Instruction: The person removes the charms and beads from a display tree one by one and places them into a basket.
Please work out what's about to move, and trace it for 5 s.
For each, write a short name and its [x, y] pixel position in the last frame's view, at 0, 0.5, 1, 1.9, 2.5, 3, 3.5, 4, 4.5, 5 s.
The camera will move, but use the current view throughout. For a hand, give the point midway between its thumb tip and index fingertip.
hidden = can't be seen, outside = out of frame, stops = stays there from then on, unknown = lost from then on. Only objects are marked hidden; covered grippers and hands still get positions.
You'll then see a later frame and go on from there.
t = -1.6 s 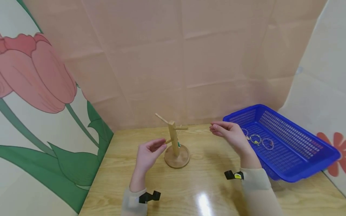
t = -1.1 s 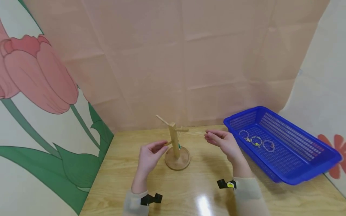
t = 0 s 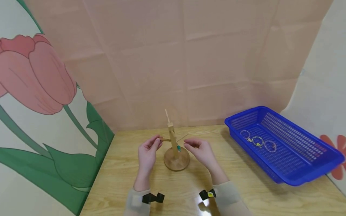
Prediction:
green charm keychain: [179, 148] [179, 148] [178, 148] hidden hidden hidden [178, 148] [180, 147] [183, 145] [187, 143]
right hand: [191, 143] [187, 146] [184, 145] [183, 145] [183, 145] [184, 143] [185, 144] [186, 142] [191, 140] [195, 136]

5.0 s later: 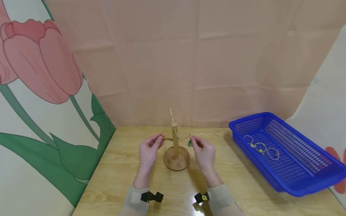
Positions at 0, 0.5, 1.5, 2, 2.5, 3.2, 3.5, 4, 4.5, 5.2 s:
green charm keychain: [190, 143] [194, 142] [205, 139] [211, 139] [220, 134] [246, 134] [254, 134] [263, 135] [263, 148] [272, 164]
right hand: [198, 137] [203, 136] [214, 132] [221, 132] [232, 128] [257, 125] [266, 125] [272, 128] [273, 140] [286, 156]

